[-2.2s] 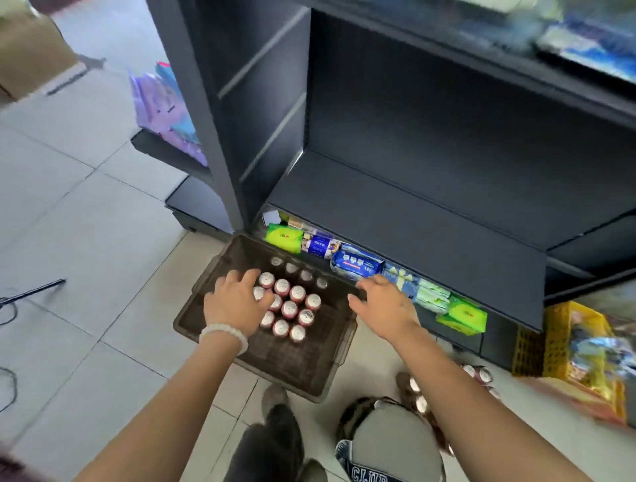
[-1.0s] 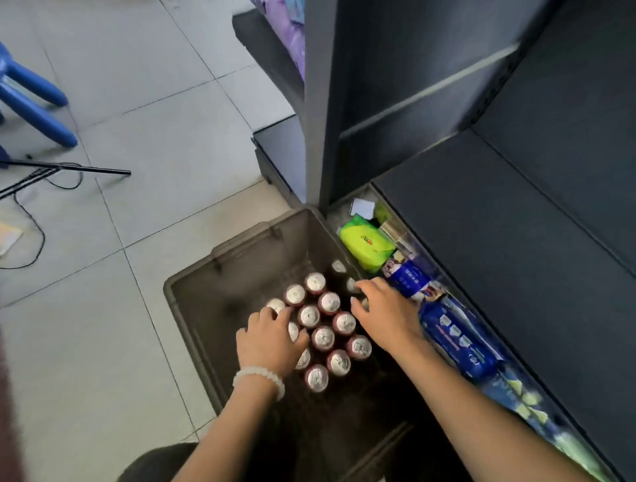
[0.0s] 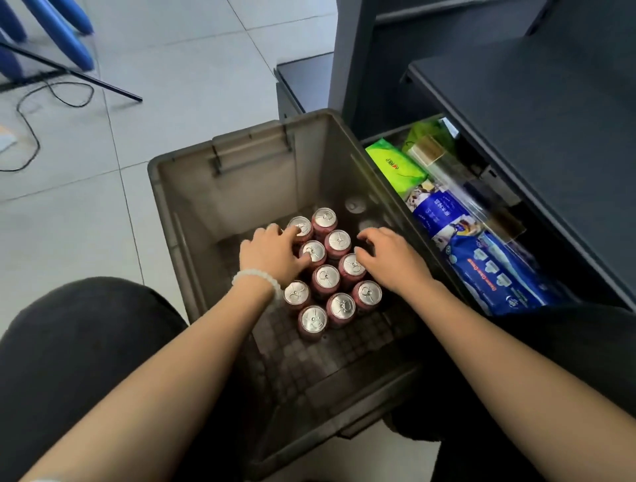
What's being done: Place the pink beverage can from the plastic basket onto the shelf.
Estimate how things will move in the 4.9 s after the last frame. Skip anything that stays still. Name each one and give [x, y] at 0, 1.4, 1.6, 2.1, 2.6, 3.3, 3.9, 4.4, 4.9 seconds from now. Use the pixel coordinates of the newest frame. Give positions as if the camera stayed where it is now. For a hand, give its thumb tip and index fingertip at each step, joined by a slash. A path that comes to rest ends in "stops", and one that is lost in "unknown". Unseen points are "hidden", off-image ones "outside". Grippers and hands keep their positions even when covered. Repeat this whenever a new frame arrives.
pink beverage can: [313, 323] [315, 327] [321, 315] [371, 211] [483, 69] [538, 33] [552, 25] [559, 12] [559, 12]
pink beverage can: [341, 309] [340, 315] [347, 304] [444, 202] [584, 81] [578, 52] [585, 47] [601, 27] [601, 27]
left hand: [307, 250]/[295, 231] [321, 329]/[309, 305] [328, 325]/[315, 298] [402, 229]/[380, 193] [561, 31]/[536, 1] outside outside [548, 66]/[541, 28] [359, 221]/[351, 195]
right hand: [356, 246]/[359, 234] [344, 318]/[342, 297] [350, 316]/[351, 293] [457, 212]/[475, 169] [625, 34]/outside outside outside [608, 60]/[618, 40] [406, 216]/[413, 203]

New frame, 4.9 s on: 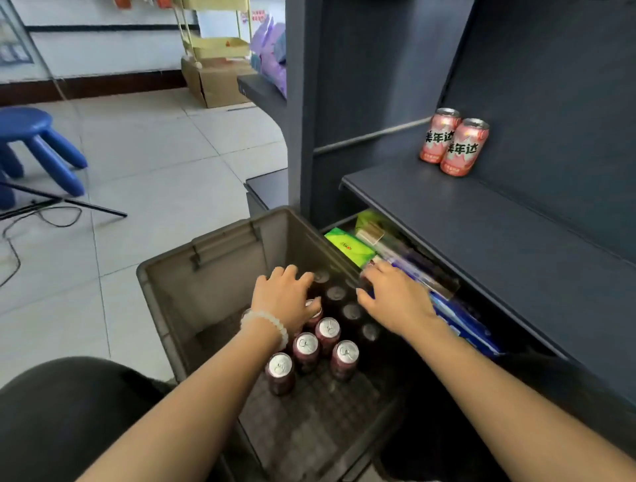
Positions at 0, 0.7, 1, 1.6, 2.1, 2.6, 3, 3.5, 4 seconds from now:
pink beverage can: [280, 373] [284, 368] [285, 352] [367, 230] [419, 158] [421, 140] stops
pink beverage can: [345, 360] [338, 356] [337, 339] [439, 225] [483, 177] [450, 150] stops
left hand: [320, 294]/[312, 273] [293, 374]/[283, 354] [294, 364]/[284, 337] [389, 228]/[375, 191] [431, 154]/[428, 131] [431, 134]/[437, 117] [435, 125]/[427, 120] [438, 129]/[431, 120] [445, 125]/[424, 112]
right hand: [355, 285]/[360, 273] [337, 359]/[341, 332] [333, 342]/[341, 320] [448, 201]/[454, 177] [482, 151]/[487, 144] [445, 124]/[456, 119] [439, 137]/[454, 117] stops

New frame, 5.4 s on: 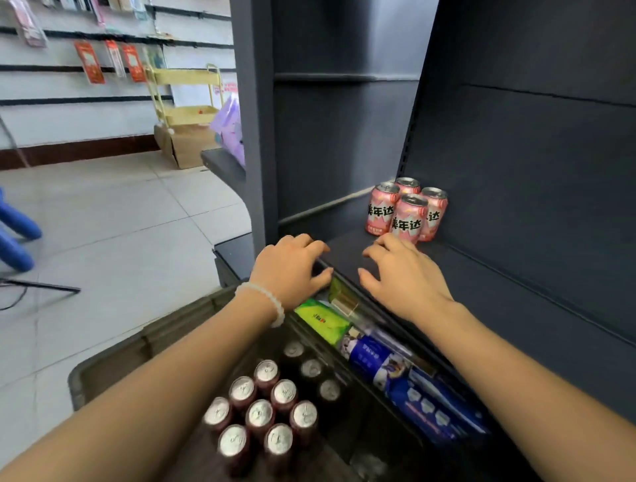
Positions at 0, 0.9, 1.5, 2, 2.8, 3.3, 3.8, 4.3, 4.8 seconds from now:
pink beverage can: [235, 448] [241, 441] [249, 419] [293, 283] [360, 213] [361, 214] [365, 203] stops
pink beverage can: [278, 446] [276, 444] [293, 408] [364, 274] [383, 232] [386, 231] [394, 213] stops
left hand: [334, 264]/[329, 244] [246, 451]/[237, 418] [257, 433]/[242, 396] [313, 283]/[300, 255] [378, 201]/[366, 183] [374, 196]/[356, 177] [295, 310]/[286, 284] [251, 411]/[238, 391] [268, 425]/[260, 398]
right hand: [358, 263]/[362, 244] [272, 456]/[277, 421] [284, 426]/[292, 380] [352, 268]/[362, 255] [373, 211]/[392, 207] [395, 216]/[410, 198] [338, 307]/[349, 287] [288, 404]/[298, 385] [297, 429]/[299, 402]

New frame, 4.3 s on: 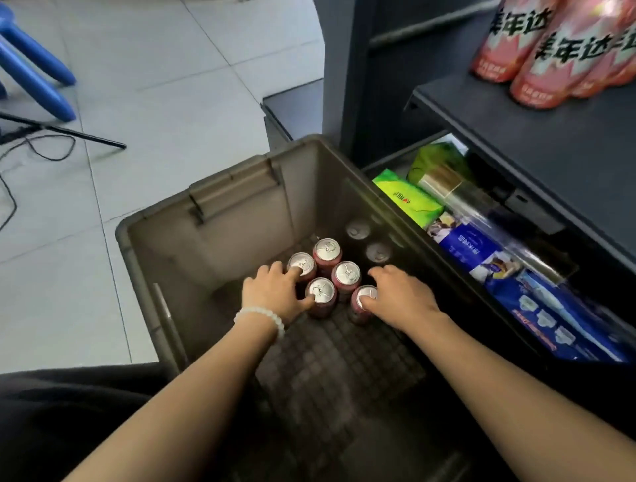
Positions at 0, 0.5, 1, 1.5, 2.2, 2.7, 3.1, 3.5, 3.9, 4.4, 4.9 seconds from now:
pink beverage can: [321, 296] [324, 296] [330, 253] [438, 84] [480, 31] [482, 34] [486, 34] [493, 30] outside stops
pink beverage can: [364, 303] [361, 307] [389, 255] [535, 101] [536, 61] [541, 58] [543, 61] stops
left hand: [315, 293]/[299, 270] [328, 305]/[319, 277] [343, 258]/[329, 221] [511, 56]/[461, 19] outside outside outside outside [466, 34]/outside [295, 245]/[286, 218] [290, 296]/[279, 269]
right hand: [360, 292]/[369, 272] [360, 313]/[364, 288] [393, 261]/[393, 217] [580, 76]/outside [561, 12]/outside [562, 8]/outside [563, 27]/outside [561, 38]/outside [565, 34]/[564, 0] [355, 247]/[355, 216] [335, 291]/[347, 255]

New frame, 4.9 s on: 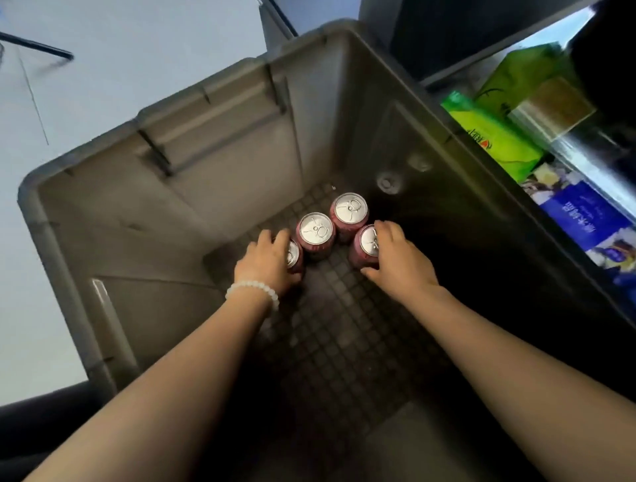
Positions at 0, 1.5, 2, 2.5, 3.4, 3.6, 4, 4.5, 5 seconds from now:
pink beverage can: [291, 257] hidden outside outside outside outside outside outside outside
pink beverage can: [366, 247] hidden outside outside outside outside outside outside outside

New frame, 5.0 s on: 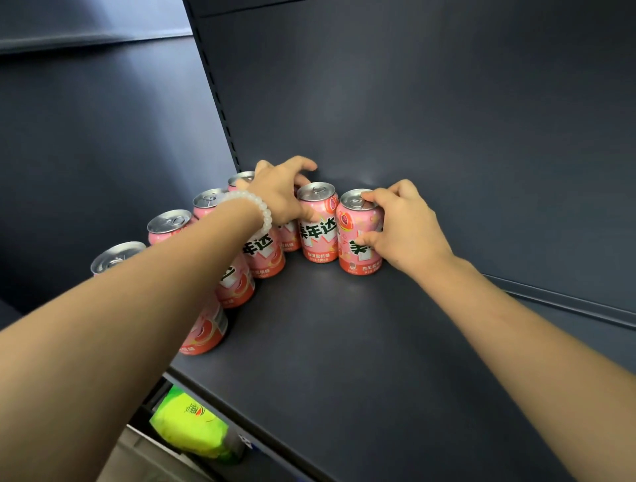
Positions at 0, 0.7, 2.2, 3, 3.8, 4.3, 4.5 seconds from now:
pink beverage can: [318, 223] [312, 207] stops
pink beverage can: [359, 233] [352, 218] stops
pink beverage can: outside outside outside outside [280, 260] [286, 256] [285, 257]
pink beverage can: outside outside outside outside [325, 265] stops
left hand: [324, 209]/[315, 162] [269, 259]/[251, 240] outside outside [293, 260]/[285, 211] [280, 266]/[289, 200] [283, 262]/[293, 197]
right hand: [357, 236]/[362, 190] [320, 250]/[329, 216] outside outside/[142, 410] [304, 239]/[323, 207] [324, 254]/[335, 210] [322, 256]/[331, 209]

